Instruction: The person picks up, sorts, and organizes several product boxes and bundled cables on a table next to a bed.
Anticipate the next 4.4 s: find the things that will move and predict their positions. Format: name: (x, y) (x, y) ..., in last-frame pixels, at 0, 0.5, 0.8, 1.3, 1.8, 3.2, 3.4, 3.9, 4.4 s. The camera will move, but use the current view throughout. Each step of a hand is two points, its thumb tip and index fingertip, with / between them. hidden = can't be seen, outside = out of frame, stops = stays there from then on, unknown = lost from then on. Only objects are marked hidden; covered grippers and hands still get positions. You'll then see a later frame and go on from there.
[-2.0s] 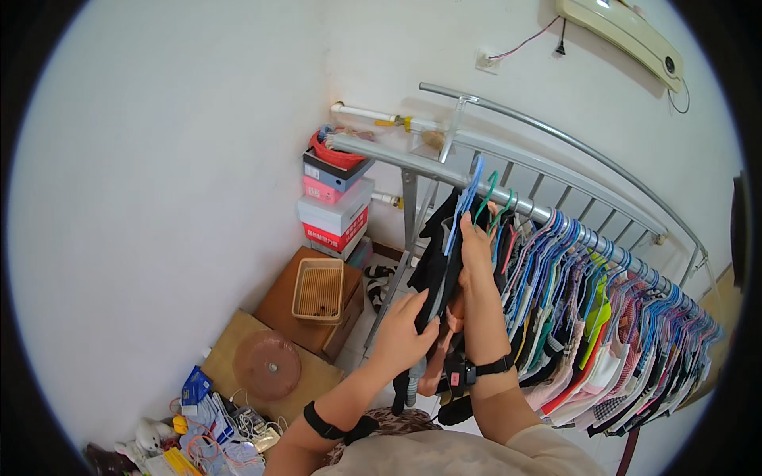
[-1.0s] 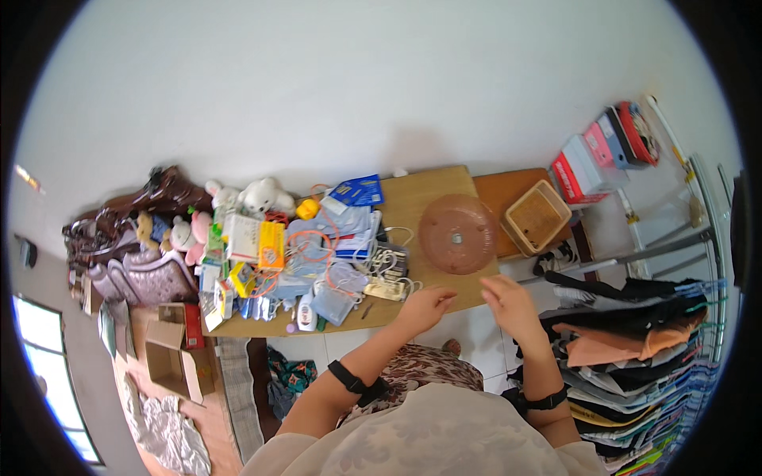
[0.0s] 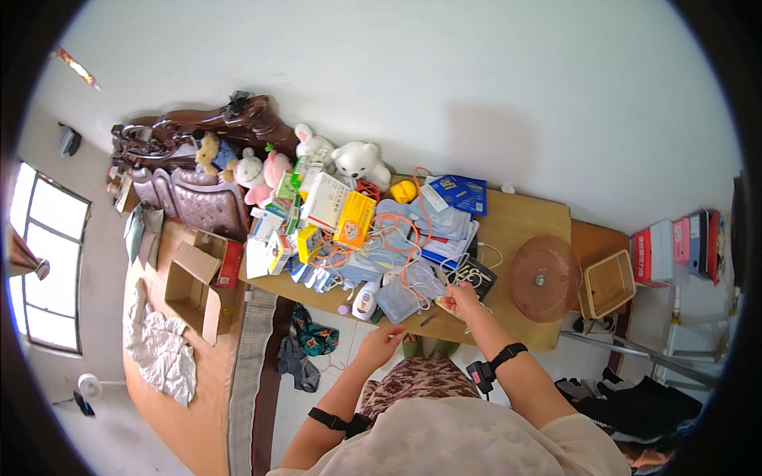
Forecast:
large yellow-orange box: (355, 219) (355, 219) (355, 219) (365, 211) (409, 215) (538, 262) stops
small yellow box: (310, 243) (310, 243) (310, 243) (317, 232) (382, 229) (525, 255) stops
large white box with red print: (325, 201) (325, 201) (325, 201) (325, 201) (325, 201) (327, 188) (331, 201) (357, 206) (434, 217)
left hand: (402, 336)/(402, 328) (379, 304)/(380, 296) (362, 276)/(366, 268) (340, 254)/(330, 240) (387, 244)/(378, 228) (339, 214)/(326, 196) (323, 217)/(316, 210) (351, 214)/(339, 205) (415, 244)/(414, 220)
right hand: (447, 285)/(456, 282) (459, 274)/(468, 266) (435, 266)/(444, 255) (380, 236)/(415, 227) (411, 250)/(431, 239) (465, 260)/(470, 253) (358, 232)/(375, 217) (362, 220)/(379, 220) (421, 242)/(445, 238)

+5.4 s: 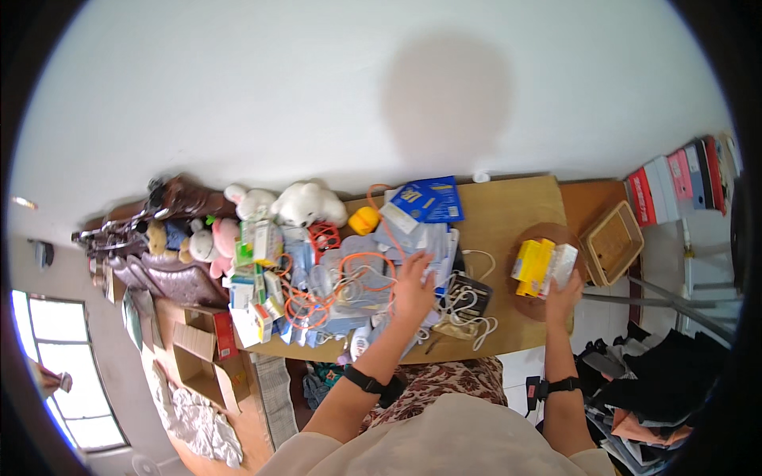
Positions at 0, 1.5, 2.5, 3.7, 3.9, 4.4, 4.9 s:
slim bright green and white box: (246, 243) (410, 241) (557, 224) (577, 290) stops
white box with yellow end: (267, 242) (456, 253) (550, 269) (570, 271) stops
white box with yellow stripe and portrait: (258, 322) (258, 322) (258, 322) (258, 322) (258, 322) (270, 318) (286, 294)
dark green box with red stripe: (259, 277) (259, 277) (259, 277) (259, 277) (259, 277) (256, 284) (281, 262)
left hand: (431, 275)/(429, 258) (409, 262)/(398, 250) (520, 244)/(513, 228) (458, 298)/(458, 283) (337, 292)/(328, 281) (298, 336)/(275, 313) (297, 324)/(276, 300)
right hand: (552, 282)/(572, 270) (446, 268)/(456, 253) (534, 284)/(549, 277) (541, 281)/(551, 263) (462, 282)/(462, 274) (290, 295)/(275, 287) (300, 280)/(292, 264)

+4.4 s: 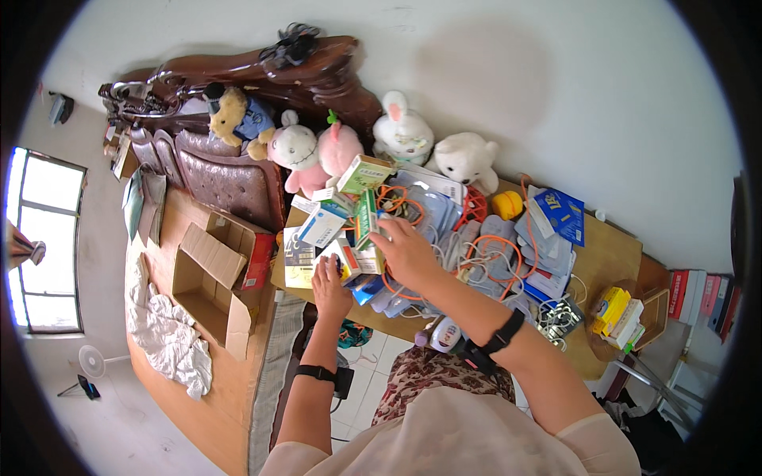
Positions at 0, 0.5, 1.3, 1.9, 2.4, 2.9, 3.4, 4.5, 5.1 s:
white box with yellow stripe and portrait: (338, 261) (370, 239) (533, 313) (635, 292) (624, 297) (624, 321) stops
dark green box with red stripe: (366, 219) (420, 207) (565, 323) (590, 328) (611, 350) stops
white box with blue edge and dot: (323, 225) (323, 225) (323, 225) (323, 225) (323, 225) (323, 225) (323, 225) (416, 230) (608, 297)
small blue and white box: hidden hidden hidden hidden hidden hidden (373, 246) (444, 236) (603, 307)
left hand: (349, 288)/(336, 254) (353, 274)/(343, 239) (505, 309)/(499, 279) (602, 299)/(613, 265) (586, 291)/(583, 268) (543, 288)/(547, 275) (327, 272)/(297, 262) (427, 257)/(422, 254) (580, 307)/(571, 300)
right hand: (385, 244)/(371, 228) (410, 233)/(410, 211) (571, 325)/(567, 319) (585, 330)/(584, 332) (582, 318)/(598, 302) (578, 319)/(584, 309) (423, 268)/(418, 258) (433, 267)/(457, 222) (578, 317)/(606, 305)

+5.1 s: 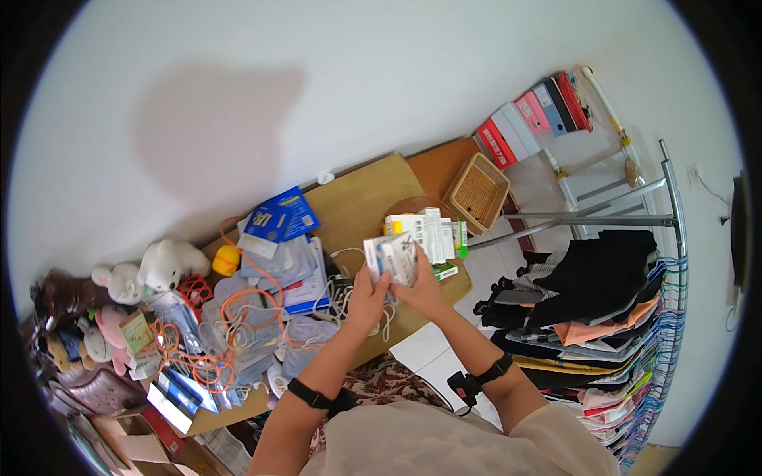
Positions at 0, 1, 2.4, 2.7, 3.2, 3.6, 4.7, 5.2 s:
white box with blue edge and dot: (383, 258) (398, 243) (420, 244) (420, 244) (420, 244) hidden hidden hidden
small blue and white box: (401, 259) hidden (364, 262) (364, 262) (364, 262) (364, 262) (364, 262) (358, 277)
pale green box: (137, 332) (137, 332) (155, 337) (170, 336) (434, 270) (429, 238) (440, 246) (446, 238)
white box with green corner and blue logo: hidden hidden (162, 362) (161, 364) (370, 277) (407, 232) (412, 241) (410, 240)
left hand: (383, 276)/(374, 275) (388, 263)/(362, 245) (185, 362)/(170, 357) (164, 361)/(157, 353) (362, 275)/(347, 254) (387, 244)/(360, 222) (395, 258)/(367, 241) (357, 276)/(333, 264)
right hand: (389, 287)/(414, 244) (416, 255)/(430, 235) (180, 323)/(171, 313) (192, 328)/(190, 304) (441, 249)/(448, 232) (431, 223)/(442, 213) (449, 256)/(457, 258) (450, 261)/(454, 251)

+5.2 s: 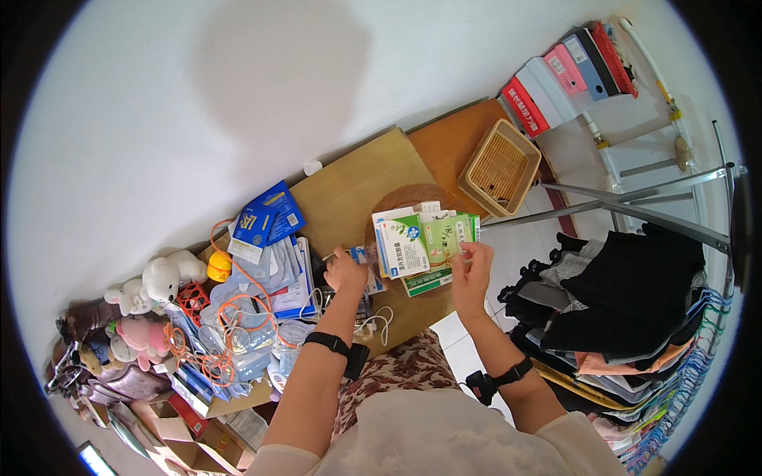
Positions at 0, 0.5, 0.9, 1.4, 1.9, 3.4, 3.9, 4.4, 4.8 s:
round translucent pink basin: (418, 237) (418, 237) (418, 237) (418, 237) (418, 237) (415, 242) (360, 215) (343, 207) (343, 207)
small blue and white box: (364, 269) (341, 270) (347, 279) (351, 280) (416, 290) (353, 251) stops
white box with green corner and blue logo: (164, 372) (164, 372) (164, 372) (164, 372) (164, 372) (164, 372) (164, 372) (164, 372) (183, 377)
left hand: (365, 266)/(340, 254) (333, 274)/(323, 279) (366, 305)/(366, 303) (334, 283)/(338, 266) (395, 309)/(406, 286) (356, 246)/(369, 241) (305, 231)/(321, 224) (300, 275)/(294, 262) (194, 360)/(190, 373)
right hand: (458, 258)/(463, 247) (444, 281)/(448, 268) (398, 323)/(394, 289) (382, 315)/(379, 295) (422, 304)/(414, 292) (471, 223)/(454, 226) (425, 177)/(407, 185) (467, 179)/(467, 175) (280, 331)/(276, 327)

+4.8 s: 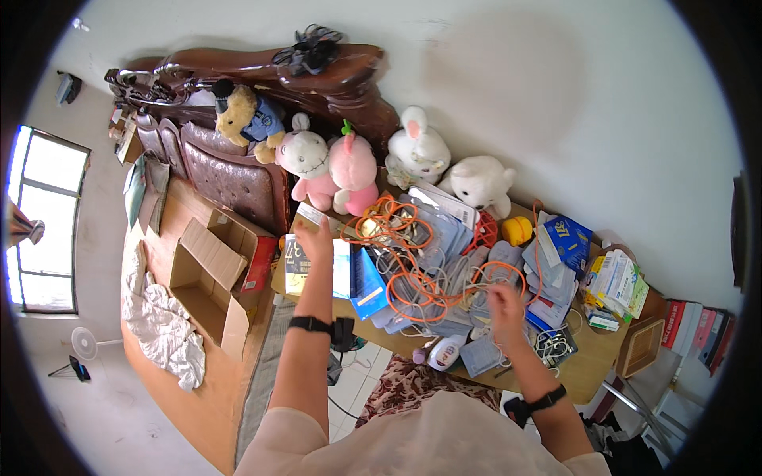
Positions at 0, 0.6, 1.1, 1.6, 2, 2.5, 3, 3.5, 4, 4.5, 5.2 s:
tan rectangular plastic basket: (641, 346) (641, 346) (641, 346) (641, 346) (641, 346) (635, 330) (591, 390) (502, 366) (551, 375) (569, 353) (619, 384)
white box with green corner and blue logo: (616, 280) (616, 280) (616, 280) (628, 277) (633, 285) stops
white box with green corner and blue logo: (311, 218) (316, 207) (514, 280) (622, 262) (612, 261) stops
thin white cable: hidden hidden hidden hidden hidden hidden hidden (488, 282) (488, 282) (503, 315) (578, 377)
left hand: (333, 217)/(306, 219) (326, 202)/(300, 195) (480, 299)/(485, 262) (590, 301)/(604, 283) (546, 326)/(561, 314) (539, 343)/(550, 334) (553, 365)/(550, 330) (438, 325)/(442, 310) (447, 319)/(447, 305) (484, 320)/(478, 309) (528, 361)/(521, 365)
right hand: (495, 297)/(495, 291) (421, 284)/(420, 275) (503, 290)/(512, 273) (613, 285)/(617, 283) (598, 328)/(590, 327) (598, 348)/(598, 344) (557, 426)/(559, 410) (523, 378)/(526, 358) (537, 418)/(547, 407) (545, 387)/(539, 384) (565, 366)/(559, 364)

